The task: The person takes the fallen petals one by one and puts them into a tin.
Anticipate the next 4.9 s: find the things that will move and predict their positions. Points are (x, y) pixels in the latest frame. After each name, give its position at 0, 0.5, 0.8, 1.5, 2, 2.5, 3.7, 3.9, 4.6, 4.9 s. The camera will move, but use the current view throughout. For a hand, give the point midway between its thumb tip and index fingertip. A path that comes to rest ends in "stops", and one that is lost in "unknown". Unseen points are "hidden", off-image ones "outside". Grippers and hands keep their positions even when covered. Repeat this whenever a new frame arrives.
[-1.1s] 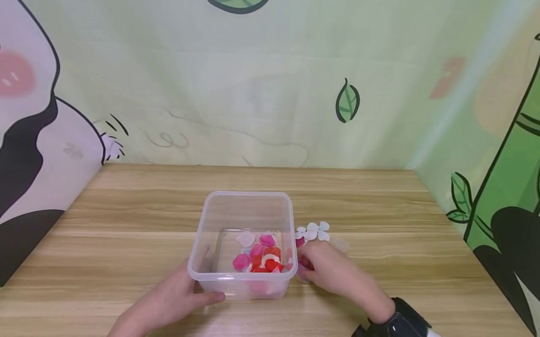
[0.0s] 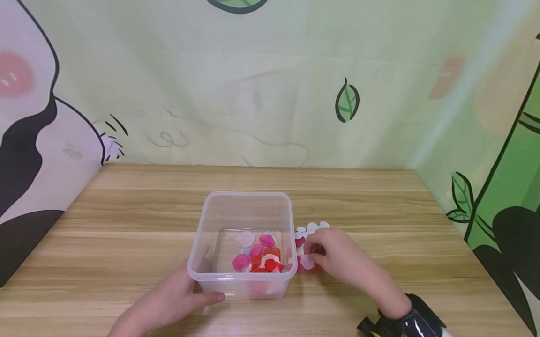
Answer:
light pink petal: (307, 262) (308, 233) (302, 226) (286, 247) hidden hidden hidden hidden hidden hidden
right hand: (303, 250) (303, 231) (301, 223) (283, 235) (292, 226) (288, 232) (317, 249) (315, 254) (319, 252) (317, 247)

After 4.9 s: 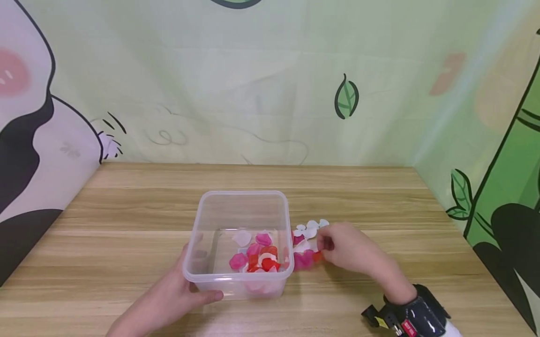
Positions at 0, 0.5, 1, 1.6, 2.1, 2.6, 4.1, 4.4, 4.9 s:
red petal: (318, 256) (321, 246) (318, 229) (288, 231) (279, 254) (279, 266) stops
magenta petal: (308, 259) (308, 259) (308, 259) (308, 259) (308, 259) (308, 259) (314, 260) (316, 251) (310, 236)
right hand: (317, 245) (318, 238) (311, 226) (291, 229) (279, 241) (297, 223) (307, 250) (308, 244) (302, 232)

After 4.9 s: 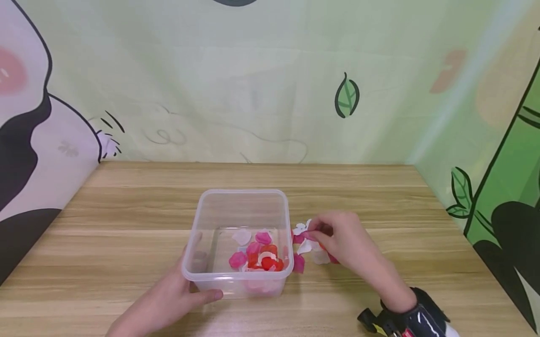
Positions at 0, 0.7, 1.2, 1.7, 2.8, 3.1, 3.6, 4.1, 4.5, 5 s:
magenta petal: (310, 235) (287, 232) (275, 247) (270, 269) stops
magenta petal: (299, 264) (299, 264) (299, 264) (299, 264) (300, 269) (301, 271) (304, 268) (303, 241) (296, 229) (286, 234)
right hand: (301, 231) (287, 230) (275, 238) (289, 225) (295, 266) (296, 266) (299, 261) (300, 240) (294, 226) (285, 231)

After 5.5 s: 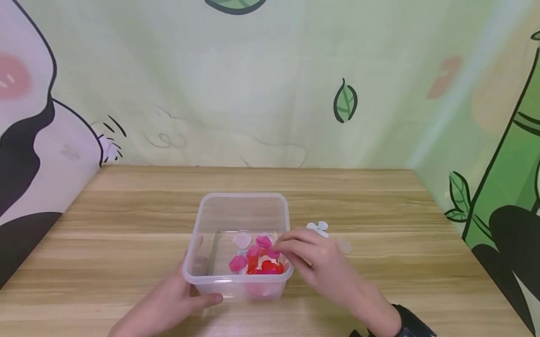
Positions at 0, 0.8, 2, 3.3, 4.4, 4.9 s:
orange-red petal: (324, 245) (324, 245) (325, 249) (326, 244) (319, 225) (302, 216)
right hand: (274, 245) (294, 224) (317, 247) (322, 241) (317, 223) (305, 217)

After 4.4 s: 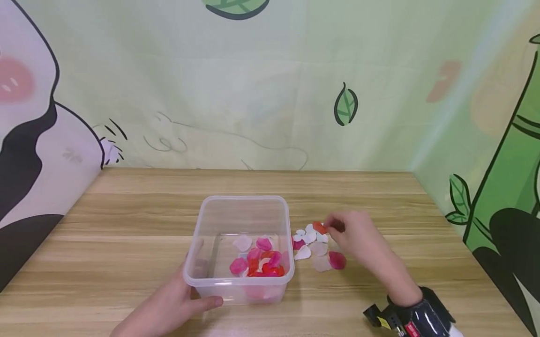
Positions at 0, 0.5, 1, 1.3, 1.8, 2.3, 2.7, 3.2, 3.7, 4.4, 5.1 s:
orange-red petal: (320, 227) (304, 219) (282, 230) (277, 245) (272, 265) stops
deep pink petal: (337, 260) (337, 260) (337, 260) (337, 260) (337, 260) (337, 260) (336, 260) (336, 260) (337, 257) (324, 235) (301, 227)
right hand: (318, 225) (306, 219) (290, 231) (283, 237) (294, 226) (317, 238) (326, 247) (329, 250) (329, 246) (317, 228) (299, 223)

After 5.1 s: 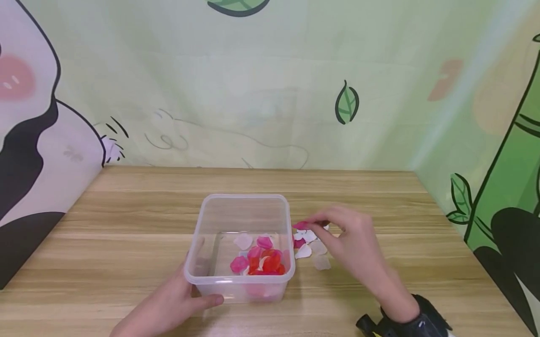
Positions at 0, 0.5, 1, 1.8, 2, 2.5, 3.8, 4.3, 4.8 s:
deep pink petal: (301, 226) (282, 241) (282, 249) (284, 257) stops
pale translucent pink petal: (321, 262) (321, 262) (321, 262) (321, 262) (321, 262) (320, 262) (321, 255) (314, 238) (298, 226)
right hand: (300, 221) (282, 236) (281, 238) (300, 230) (305, 241) (314, 256) (313, 247) (305, 235) (297, 227)

